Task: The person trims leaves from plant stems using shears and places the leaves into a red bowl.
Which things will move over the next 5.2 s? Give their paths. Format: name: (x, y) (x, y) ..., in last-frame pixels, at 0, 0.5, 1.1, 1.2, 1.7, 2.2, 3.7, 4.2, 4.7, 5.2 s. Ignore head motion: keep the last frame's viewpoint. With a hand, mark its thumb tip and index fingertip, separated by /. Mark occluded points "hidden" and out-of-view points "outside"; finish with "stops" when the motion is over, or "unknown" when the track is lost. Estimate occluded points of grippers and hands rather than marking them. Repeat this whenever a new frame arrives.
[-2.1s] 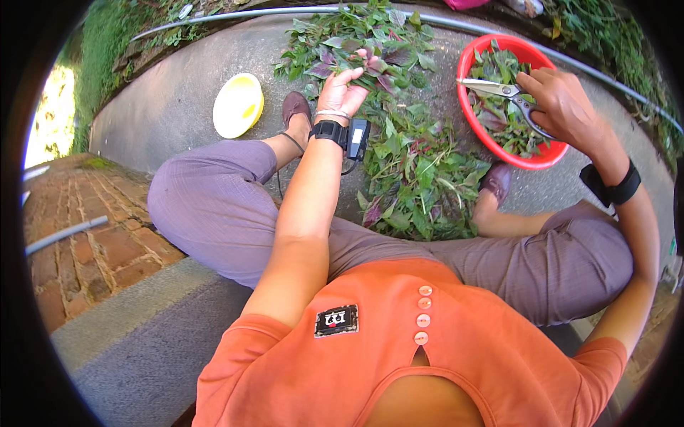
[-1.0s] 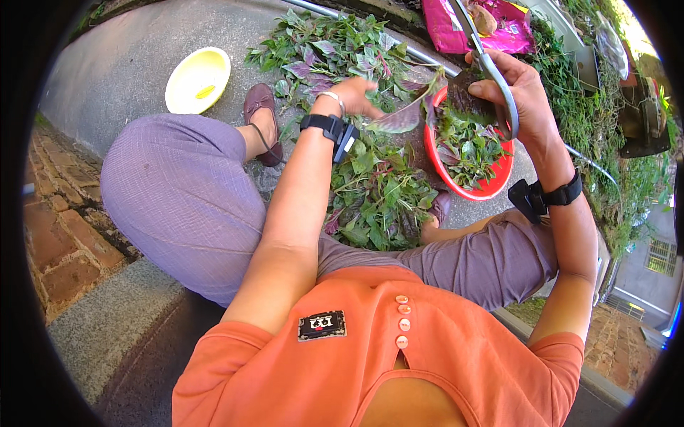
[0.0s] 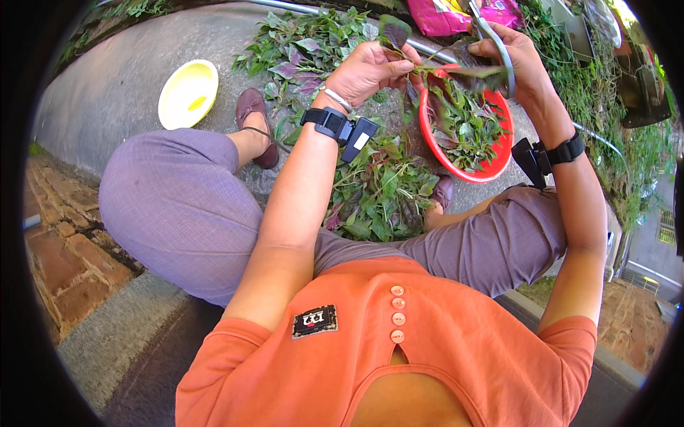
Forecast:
grey-handled metal shears: (487, 32) (483, 39) (481, 38) (486, 40) (484, 40) (488, 50) (475, 65) (494, 106) (497, 124) (503, 155)
stem with purple-green leaves: (433, 69) (414, 35) (438, 55) (443, 59) (431, 49) (436, 56) (393, 16) (451, 45) (470, 70) (457, 84)
left hand: (410, 67)/(417, 63) (381, 43)/(393, 40) (414, 68)/(422, 62) (417, 69)/(425, 64) (401, 67)/(411, 58) (408, 71)/(420, 61) (371, 27)/(373, 23) (428, 52)/(433, 46) (460, 77)/(465, 71) (456, 103)/(456, 98)
right hand: (473, 45)/(467, 31) (470, 47)/(471, 29) (463, 36)/(465, 20) (467, 34)/(468, 17) (458, 42)/(462, 16) (464, 40)/(462, 21) (487, 86)/(490, 59) (507, 130)/(509, 100) (502, 145)/(508, 123) (504, 160)/(509, 151)

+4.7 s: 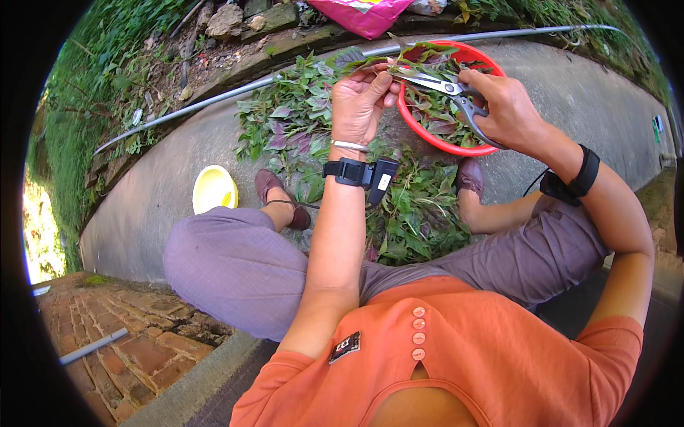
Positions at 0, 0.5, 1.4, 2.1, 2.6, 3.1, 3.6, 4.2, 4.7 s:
grey-handled metal shears: (455, 92) (494, 113) (481, 95) (471, 85) (437, 64) (432, 63) (433, 56) (424, 52) (447, 23)
stem with purple-green leaves: (391, 62) (409, 73) hidden hidden hidden hidden hidden hidden hidden
sprig with small green leaves: hidden hidden hidden (334, 68) (335, 66) (354, 62) (362, 77) (347, 46) (368, 60)
left hand: (386, 76)/(389, 65) (420, 91)/(419, 86) (354, 119)/(351, 119) (324, 73)/(325, 68) (333, 74)/(344, 69) (350, 67)/(366, 65) (351, 68)/(360, 51) (332, 64)/(333, 45) (365, 77)/(357, 41)
right hand: (474, 109)/(465, 84) (496, 118)/(497, 105) (502, 98)/(490, 85) (490, 90)/(480, 77) (472, 72)/(444, 46) (468, 71)/(442, 47) (468, 65)/(441, 38) (447, 67)/(430, 38) (455, 43)/(453, 15)

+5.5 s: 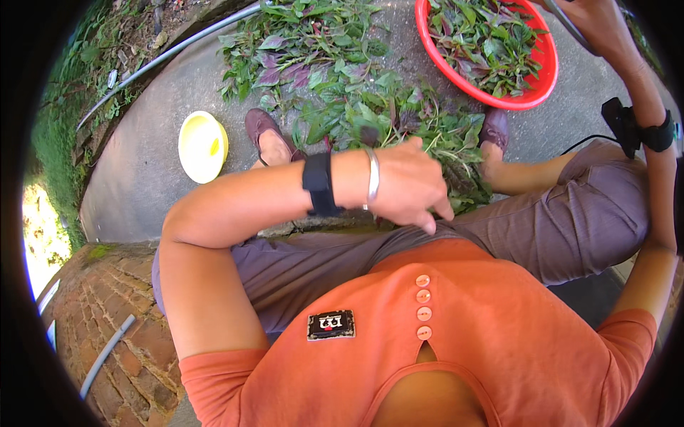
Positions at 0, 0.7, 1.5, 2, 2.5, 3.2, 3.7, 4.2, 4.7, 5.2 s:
grey-handled metal shears: (566, 21) (559, 11) (515, 7) (504, 22) (492, 18) (539, 56) (571, 52) (545, 39) (540, 28) (529, 19)
short sprig with green leaves: hidden (362, 54) outside (373, 12) (369, 8) outside (446, 4) (440, 22) hidden hidden
left hand: (427, 222)/(437, 209) (349, 67)/(358, 63) (383, 18)/(390, 17) (396, 20)/(399, 12) (394, 16)/(403, 17) (458, 21)/(460, 9) (472, 33)/(469, 28) (456, 63)/(454, 60) (360, 53)/(366, 53) (303, 75)/(300, 66)
right hand: (529, 0)/outside (539, 15)/outside (559, 39)/outside (546, 50)/(525, 7) (532, 43)/(510, 2) (555, 82)/(551, 53) (576, 71)/(577, 54) (575, 69)/(562, 34) (577, 57)/(556, 19) (569, 44)/(543, 7)

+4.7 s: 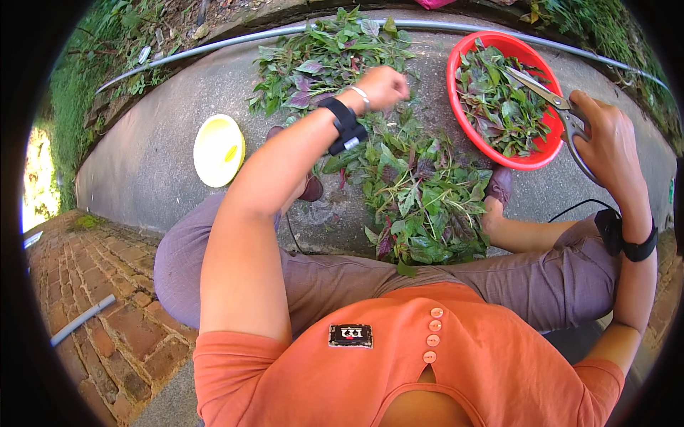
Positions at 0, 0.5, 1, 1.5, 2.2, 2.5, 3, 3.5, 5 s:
grey-handled metal shears: (562, 106) (554, 96) (558, 89) (563, 87) (561, 97) (557, 92) (555, 93) (560, 97) (571, 68)
large branching stem with broad purple-green leaves: hidden (312, 88) (316, 61) (344, 56) (356, 85) (349, 70) (334, 15) (331, 29) (431, 68)
left hand: (398, 96)/(402, 97) (336, 102)/(336, 92) (326, 46)/(324, 51) (317, 62)/(319, 59) (344, 96)/(348, 89) (338, 82)/(338, 76) (312, 29)/(308, 19) (301, 29)/(319, 21) (394, 72)/(398, 53)
right hand: (588, 135)/(578, 100) (583, 122)/(569, 86) (587, 114)/(572, 78) (591, 112)/(579, 76) (591, 121)/(577, 84) (587, 116)/(572, 78) (583, 122)/(573, 87) (586, 126)/(579, 88) (536, 52)/(524, 23)

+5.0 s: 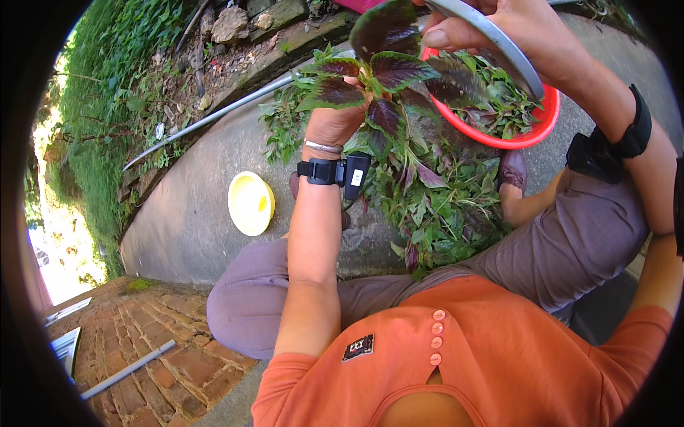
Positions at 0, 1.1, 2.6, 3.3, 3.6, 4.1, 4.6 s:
grey-handled metal shears: (481, 32) (455, 62) (539, 89) (532, 95) (534, 93) (621, 100) (566, 81)
large branching stem with broad purple-green leaves: (379, 91) (371, 95) (455, 93) (440, 95) (447, 96) (416, 96) (362, 129)
left hand: (363, 101)/(362, 82) (356, 74)/(359, 60) (481, 54)/(485, 60) (467, 56)/(474, 64) (474, 61)/(481, 68) (429, 62)/(431, 69) (323, 53)/(339, 61)
right hand: (432, 41)/(419, 16) (468, 74)/(457, 52) (557, 111)/(550, 83) (549, 116)/(547, 93) (547, 112)/(548, 94) (574, 70)/(581, 59) (525, 77)/(527, 44)

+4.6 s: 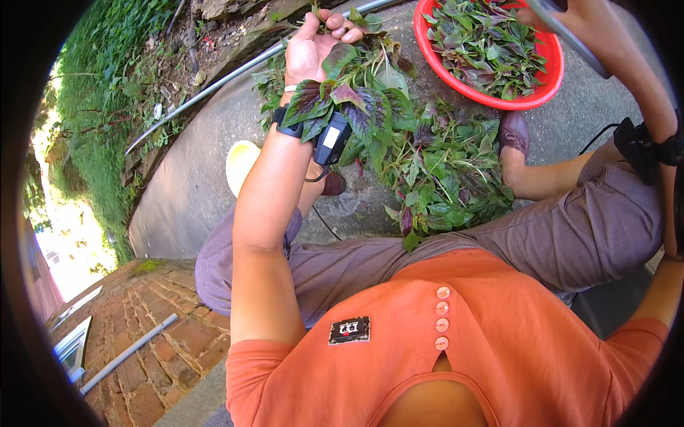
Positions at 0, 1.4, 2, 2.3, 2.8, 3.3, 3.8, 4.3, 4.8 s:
grey-handled metal shears: (561, 27) (343, 53) outside outside outside outside outside (466, 10) (480, 20)
large branching stem with broad purple-green leaves: (347, 85) (384, 63) (338, 28) (356, 9) (320, 7) (324, 1) (339, 23) (344, 17) (373, 10)
left hand: (304, 14)/(320, 19) outside (293, 8)/outside (326, 8)/(335, 0) (320, 4)/outside (306, 15)/outside (306, 8)/outside (341, 20)/(336, 8) (370, 12)/(341, 11)
right hand: (514, 21)/outside (363, 74)/(331, 41) outside outside outside outside (518, 15)/outside (507, 24)/outside (498, 70)/(496, 20)

